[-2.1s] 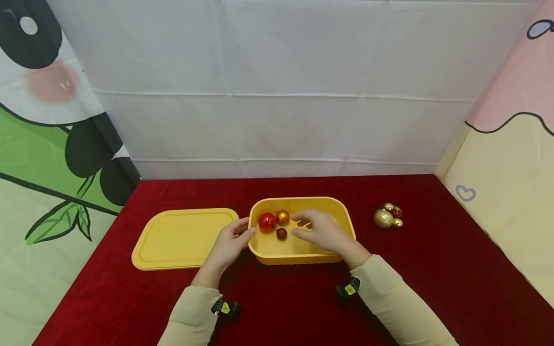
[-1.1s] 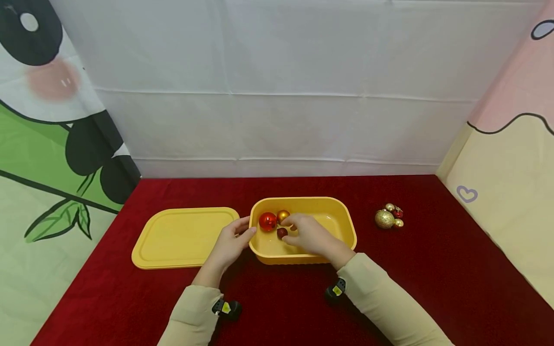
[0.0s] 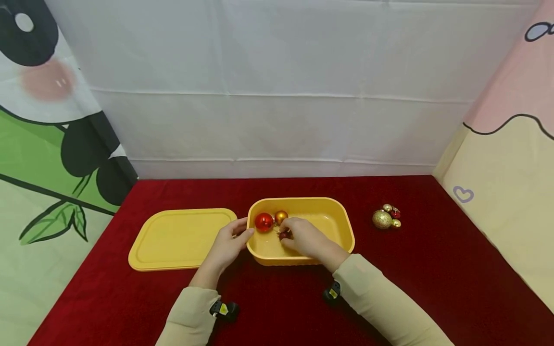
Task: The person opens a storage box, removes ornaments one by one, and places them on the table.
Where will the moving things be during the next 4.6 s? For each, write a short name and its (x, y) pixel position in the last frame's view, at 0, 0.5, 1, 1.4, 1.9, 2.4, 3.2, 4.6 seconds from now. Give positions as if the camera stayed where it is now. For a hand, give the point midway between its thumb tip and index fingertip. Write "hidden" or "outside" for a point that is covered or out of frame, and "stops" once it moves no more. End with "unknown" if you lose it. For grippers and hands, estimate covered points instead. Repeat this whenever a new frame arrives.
small dark red ball ornament: (285, 235) (287, 228) (287, 225) (291, 224) (299, 222) (315, 220) (338, 216) (383, 212)
right hand: (273, 237) (275, 230) (276, 223) (280, 223) (290, 224) (304, 220) (330, 214) (376, 208)

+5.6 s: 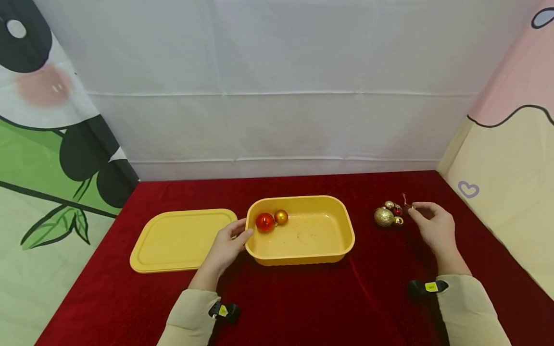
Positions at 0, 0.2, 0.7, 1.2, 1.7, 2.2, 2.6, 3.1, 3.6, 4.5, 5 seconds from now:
small dark red ball ornament: (409, 211) (409, 213) (409, 220) (406, 223) stops
right hand: (402, 206) (403, 208) (402, 214) (400, 216) (399, 211) (392, 208) (382, 205) (364, 206) (348, 206) (321, 208) (307, 210)

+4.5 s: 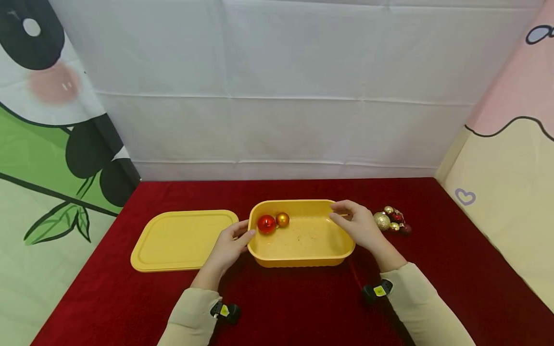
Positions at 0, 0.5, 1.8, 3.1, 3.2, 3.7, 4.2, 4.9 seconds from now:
orange-gold ball ornament: (282, 220) (282, 220) (282, 220) (285, 223) (286, 223) (289, 225) (294, 228) (298, 227)
right hand: (323, 211) (308, 213) (279, 219) (277, 225) (277, 224) (280, 226) (284, 229) (287, 222)

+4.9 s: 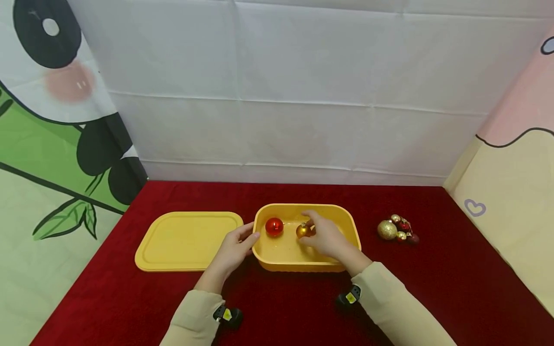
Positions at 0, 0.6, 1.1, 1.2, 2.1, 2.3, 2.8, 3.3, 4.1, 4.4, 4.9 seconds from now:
orange-gold ball ornament: (303, 232) (311, 228) (321, 227) (324, 227) (349, 226) (354, 226) (369, 227) (387, 228) (408, 229) (417, 228) (423, 228)
right hand: (292, 226) (301, 227) (313, 227) (315, 227) (341, 226) (346, 226) (361, 227) (378, 225) (400, 228) (407, 228) (413, 225)

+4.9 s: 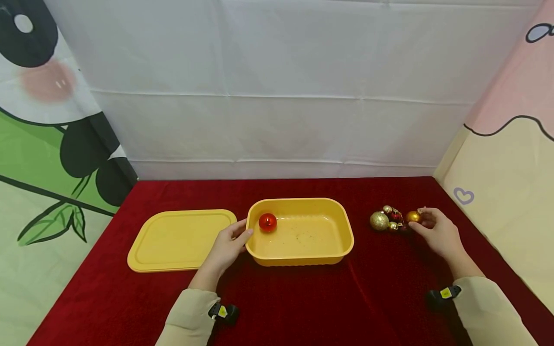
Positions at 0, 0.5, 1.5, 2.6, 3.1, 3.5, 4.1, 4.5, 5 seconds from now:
right hand: (404, 216) (404, 217) (401, 216) (377, 208) (357, 209) (344, 210) (323, 212) (309, 214) (294, 217)

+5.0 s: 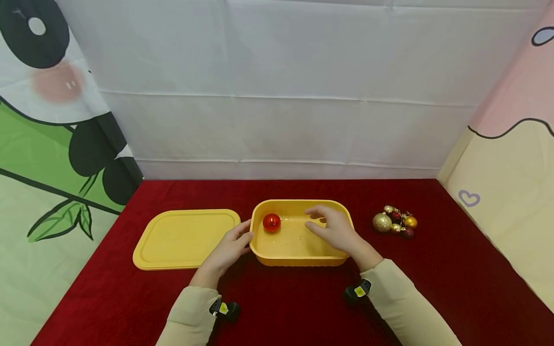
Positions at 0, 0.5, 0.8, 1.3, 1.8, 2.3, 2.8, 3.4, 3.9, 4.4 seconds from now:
large shiny red ball ornament: (272, 223) (272, 223) (272, 223) (272, 223) (272, 223) (271, 227) (274, 227) (279, 228) (287, 226) (294, 223)
right hand: (298, 218) (284, 219) (274, 220) (266, 225) (259, 226) (259, 228) (261, 227) (266, 227) (273, 224) (281, 220)

